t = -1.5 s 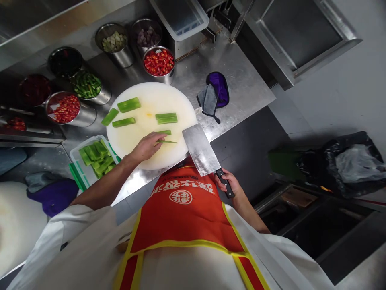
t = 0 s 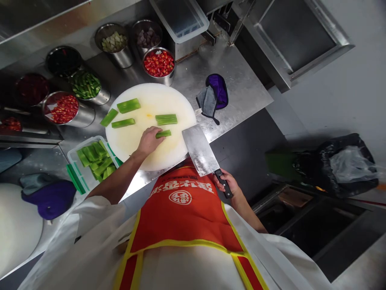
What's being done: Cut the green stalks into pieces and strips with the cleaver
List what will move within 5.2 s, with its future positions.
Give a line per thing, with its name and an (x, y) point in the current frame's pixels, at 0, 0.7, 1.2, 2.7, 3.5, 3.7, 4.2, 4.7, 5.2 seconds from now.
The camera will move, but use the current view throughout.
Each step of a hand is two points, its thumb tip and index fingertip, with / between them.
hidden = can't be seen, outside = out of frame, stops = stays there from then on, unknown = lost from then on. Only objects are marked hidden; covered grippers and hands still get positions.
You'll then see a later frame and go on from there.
steel cleaver with black handle: (203, 154) (203, 153) (203, 154) (196, 152) (198, 146) (199, 142) (202, 124) (199, 114) (199, 114)
bunch of green stalk slices: (162, 135) (162, 134) (162, 138) (163, 141) (168, 129) (169, 127) (170, 125) (166, 122) (168, 121)
left hand: (164, 137)/(164, 131) (161, 138)/(162, 135) (160, 142)/(162, 140) (163, 145)/(166, 139) (170, 131)/(171, 127) (171, 130)/(173, 128) (180, 125)/(173, 115) (178, 122)/(173, 112) (179, 119)/(171, 109)
right hand: (220, 178)/(217, 176) (220, 177)/(217, 176) (220, 178)/(217, 175) (205, 181)/(199, 172) (209, 175)/(207, 173) (211, 170)/(209, 167) (222, 147)/(220, 146) (223, 132)/(221, 132) (221, 133)/(220, 133)

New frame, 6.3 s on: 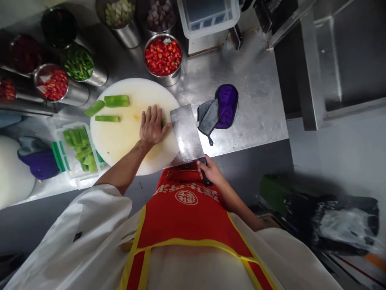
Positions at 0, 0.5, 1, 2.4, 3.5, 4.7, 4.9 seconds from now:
steel cleaver with black handle: (189, 137) (186, 142) (185, 149) (164, 125) (163, 134) (169, 119) (201, 130)
bunch of green stalk slices: (157, 124) (153, 122) (155, 121) (152, 138) (151, 142) (153, 134) (154, 129)
left hand: (170, 124)/(162, 107) (171, 128)/(163, 111) (168, 126)/(162, 111) (144, 149)/(134, 142) (157, 149)/(141, 144) (163, 142)/(142, 136) (161, 140)/(143, 133)
right hand: (197, 160)/(200, 162) (190, 168)/(193, 168) (187, 170)/(191, 171) (186, 145)/(182, 133) (187, 152)/(180, 142) (194, 143)/(186, 131) (200, 140)/(191, 125)

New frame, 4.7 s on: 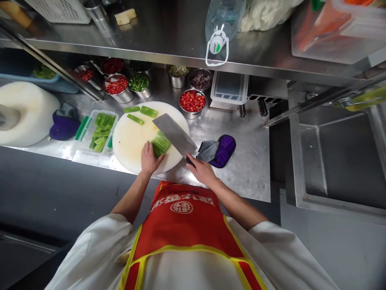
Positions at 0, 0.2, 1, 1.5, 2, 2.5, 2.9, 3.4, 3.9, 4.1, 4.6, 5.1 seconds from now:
steel cleaver with black handle: (178, 139) (197, 156) (176, 133) (174, 134) (173, 133) (173, 135) (173, 135) (170, 135) (169, 136) (170, 137) stops
left hand: (164, 154)/(151, 142) (164, 151)/(153, 140) (168, 141)/(170, 139) (169, 141)/(172, 138) (169, 140)/(171, 139) (168, 140)/(171, 139) (168, 140)/(171, 140) (167, 140)/(170, 140) (167, 141)/(169, 141) (167, 141)/(169, 141) (166, 142)/(168, 142) (166, 145)/(168, 143)
right hand: (188, 165)/(186, 153) (193, 163)/(191, 150) (193, 147)/(195, 149) (191, 149)/(193, 150) (189, 148)/(191, 148) (189, 149)/(191, 149) (189, 149)/(190, 150) (188, 149)/(189, 150) stops

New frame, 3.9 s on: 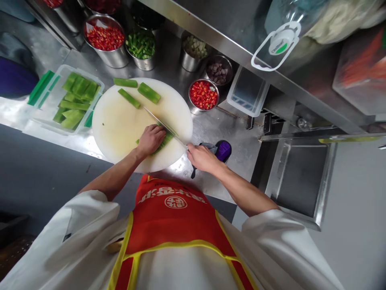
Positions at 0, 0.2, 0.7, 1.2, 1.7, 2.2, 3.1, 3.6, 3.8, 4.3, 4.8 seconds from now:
steel cleaver with black handle: (170, 131) (171, 133) (170, 132) (168, 134) (169, 136) (168, 136) (167, 138) (166, 138) (164, 136) stops
left hand: (165, 135)/(167, 135) (165, 135)/(166, 135) (164, 136)/(165, 135) (163, 140)/(165, 137) (163, 139)/(165, 138) (162, 141)/(164, 139) (162, 141)/(163, 140) (161, 143)/(162, 142) (161, 143)/(162, 142) (161, 142)/(162, 141) (159, 147)/(159, 142)
right hand: (188, 153)/(189, 152) (188, 154)/(188, 153) (186, 154)/(187, 153) (187, 155)/(187, 154) (187, 156)/(188, 155) (186, 156)/(187, 155) (185, 159)/(186, 158) (184, 159)/(185, 158) stops

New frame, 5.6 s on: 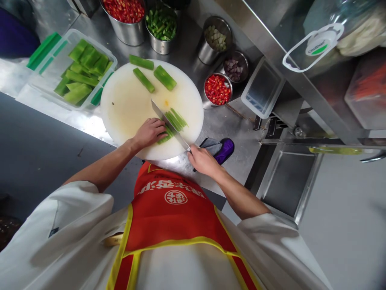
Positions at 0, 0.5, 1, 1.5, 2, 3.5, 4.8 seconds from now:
steel cleaver with black handle: (173, 130) (171, 129) (172, 131) (169, 130) (170, 132) (166, 134) (162, 133)
left hand: (168, 136)/(166, 133) (164, 134)/(166, 132) (160, 137)/(166, 137) (160, 137)/(166, 137) (160, 137)/(165, 137) (157, 138)/(162, 137) (157, 140)/(161, 139)
right hand: (190, 154)/(190, 153) (186, 154)/(187, 153) (187, 155)/(188, 155) (186, 156)/(186, 155) (184, 157)/(186, 157) (181, 159)/(183, 159) (177, 159)/(179, 159)

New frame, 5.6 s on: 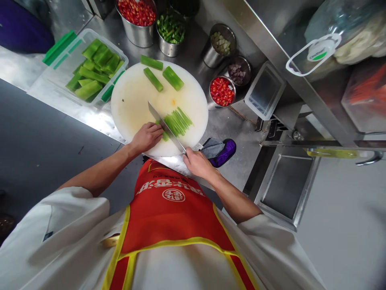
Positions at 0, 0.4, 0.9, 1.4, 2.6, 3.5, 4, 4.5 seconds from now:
steel cleaver with black handle: (169, 131) (173, 130) (170, 134) (165, 131) (162, 130) (176, 143) (162, 152) (166, 138)
left hand: (163, 136)/(166, 134) (162, 136)/(165, 134) (162, 138)/(164, 137) (161, 138)/(163, 138) (159, 137)/(161, 137) (171, 127)/(164, 126) (172, 97)/(162, 99) (102, 88)/(96, 74)
right hand: (184, 156)/(185, 155) (189, 154)/(190, 155) (184, 158)/(185, 159) (181, 158)/(182, 157) (179, 155)/(179, 155) (190, 166)/(177, 154) (184, 179)/(174, 167) (177, 166)/(170, 162)

